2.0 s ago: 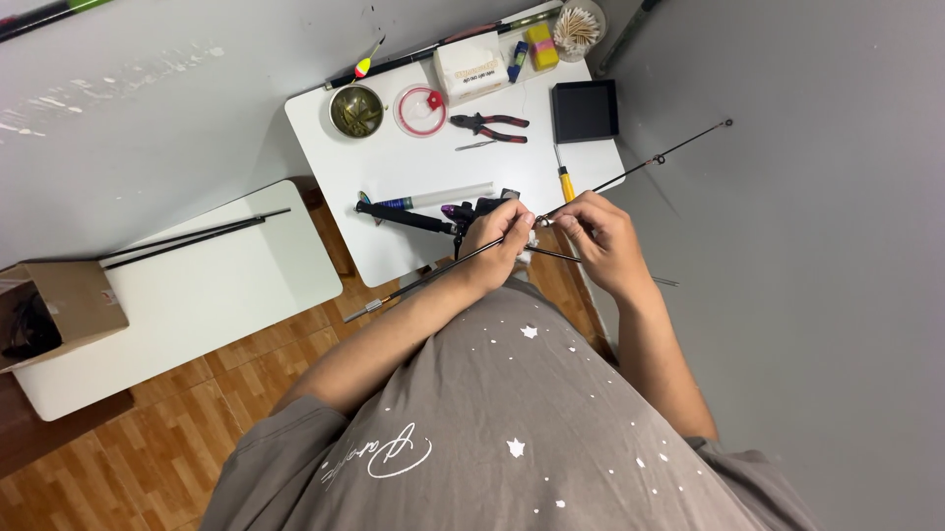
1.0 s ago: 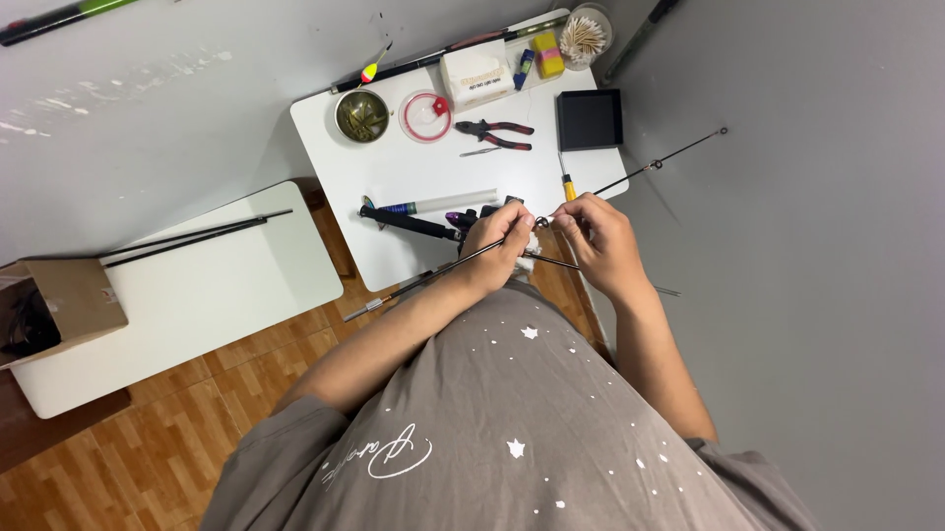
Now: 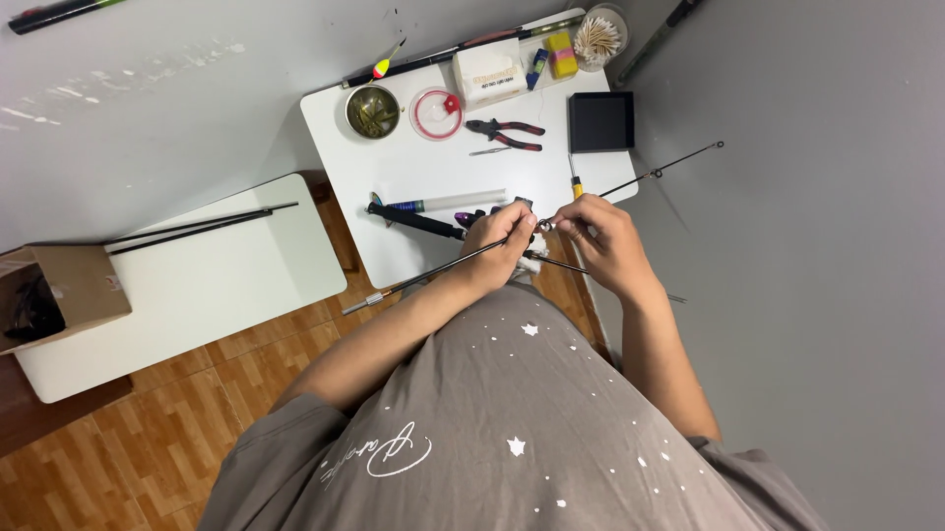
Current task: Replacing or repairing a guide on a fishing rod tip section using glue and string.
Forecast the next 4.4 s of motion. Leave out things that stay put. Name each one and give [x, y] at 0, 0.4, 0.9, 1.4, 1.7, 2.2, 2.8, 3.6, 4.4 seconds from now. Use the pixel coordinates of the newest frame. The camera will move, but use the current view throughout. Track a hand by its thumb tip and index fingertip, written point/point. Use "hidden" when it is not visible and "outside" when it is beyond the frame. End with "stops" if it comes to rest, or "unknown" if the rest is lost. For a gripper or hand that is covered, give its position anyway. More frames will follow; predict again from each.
left hand: [534, 216]/[530, 229] [530, 213]/[530, 228] [528, 210]/[528, 225] [527, 211]/[528, 223] [525, 209]/[528, 222] [541, 222]/[537, 232] [545, 228]/[540, 238] [546, 230]/[540, 243] [527, 207]/[530, 226]

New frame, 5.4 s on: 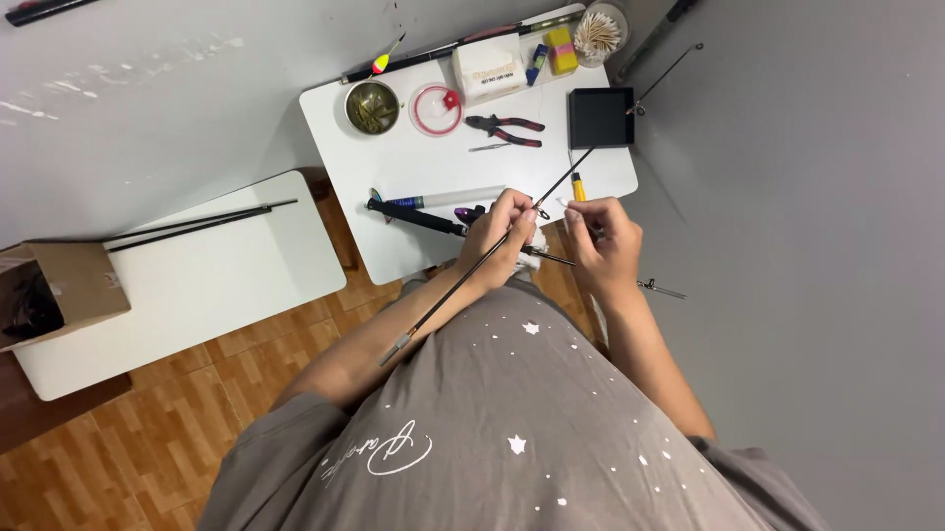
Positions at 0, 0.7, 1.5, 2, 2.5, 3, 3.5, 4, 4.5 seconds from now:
left hand: [531, 214]/[530, 216] [538, 222]/[534, 220] [545, 231]/[541, 224] [547, 226]/[541, 217] [545, 223]/[538, 219] [539, 217]/[531, 220] stops
right hand: [574, 209]/[580, 209] [560, 212]/[563, 206] [558, 227]/[557, 217] [565, 219]/[567, 212] [568, 216]/[565, 211] [562, 217]/[561, 210] [564, 215]/[561, 213] [553, 215]/[550, 213] [553, 213]/[552, 214]

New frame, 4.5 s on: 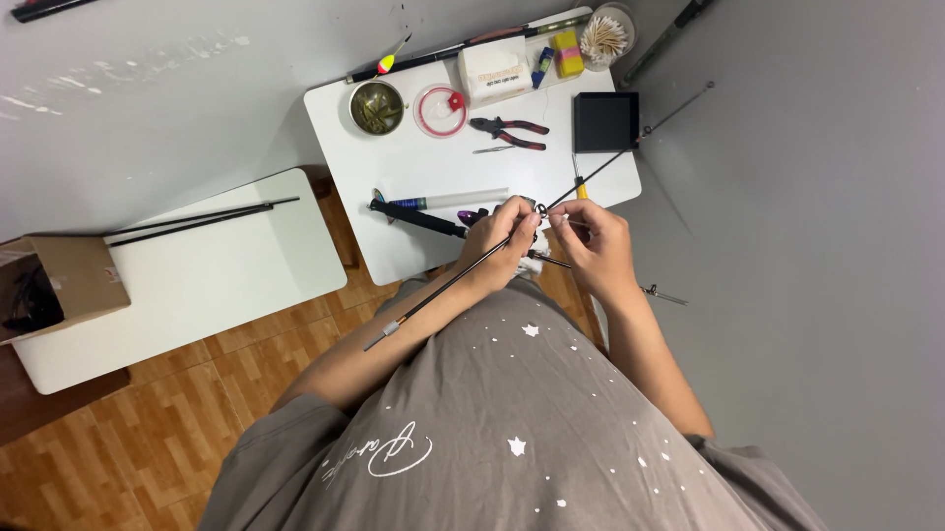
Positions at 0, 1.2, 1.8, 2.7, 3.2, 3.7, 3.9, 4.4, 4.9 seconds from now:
black fishing rod tip section: [542, 214] [538, 205] [535, 202] [532, 203] [533, 201] [542, 197] [548, 186] [556, 171] [538, 175]
cotton swab: [555, 215] [546, 219] [545, 217] [546, 220] [573, 203] [560, 199] [564, 187] [584, 168] [611, 183]
left hand: [538, 216]/[530, 224] [533, 220]/[526, 215] [531, 222]/[522, 215] [530, 218]/[521, 217] [526, 212]/[523, 220] [542, 222]/[535, 215] [530, 215]/[537, 215] [542, 214]/[542, 232] [584, 228]/[577, 244]
right hand: [555, 216]/[555, 217] [543, 220]/[554, 219] [543, 220]/[555, 217] [542, 223]/[553, 222] [578, 199]/[578, 201] [546, 198]/[556, 205] [548, 185]/[565, 192] [564, 166]/[571, 169] [593, 180]/[582, 169]

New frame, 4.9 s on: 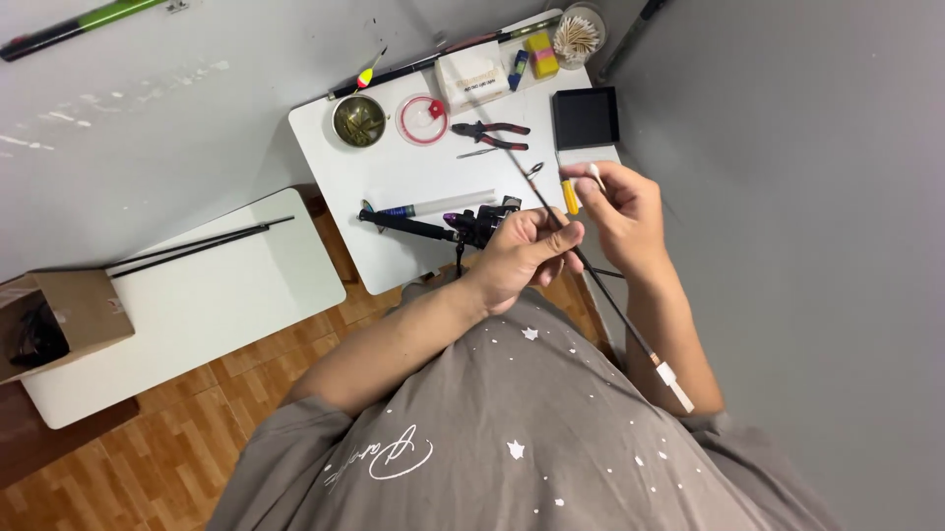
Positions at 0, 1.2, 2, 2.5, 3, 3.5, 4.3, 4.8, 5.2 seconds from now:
black fishing rod tip section: [527, 177] [353, 244] [358, 269] [365, 291] [374, 303] [382, 306] [370, 289] [366, 277] [365, 280]
cotton swab: [600, 181] [572, 206] [556, 213] [547, 214] [550, 214] [550, 214] [553, 208] [551, 206] [572, 198]
left hand: [574, 227]/[569, 243] [538, 208]/[542, 215] [528, 199]/[549, 202] [528, 200]/[541, 183] [539, 210]/[535, 174] [540, 208]/[535, 172] [531, 204]/[548, 188] stops
right hand: [581, 179]/[571, 169] [553, 218]/[563, 220] [561, 215]/[567, 215] [549, 222]/[561, 218] [552, 218]/[559, 214] [556, 220]/[563, 216] [560, 214]/[565, 209] [558, 216]/[563, 212] [572, 207]/[577, 205]

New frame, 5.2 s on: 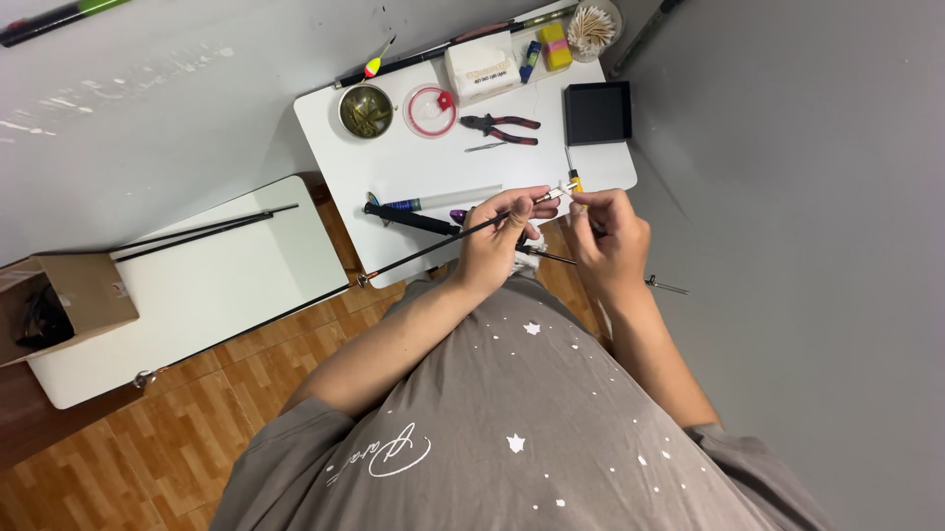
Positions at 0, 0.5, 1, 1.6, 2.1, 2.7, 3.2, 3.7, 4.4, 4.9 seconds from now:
black fishing rod tip section: [363, 279] [368, 290] [364, 296] [371, 300] [377, 305] [387, 316] [385, 314] [386, 319] [368, 302] [366, 293]
left hand: [524, 201]/[547, 191] [530, 202]/[547, 190] [533, 203]/[547, 186] [534, 204]/[544, 182] [540, 210]/[532, 176] [534, 210]/[520, 162] [535, 214]/[505, 149] [537, 216]/[512, 148] [535, 207]/[535, 170] [530, 202]/[544, 185]

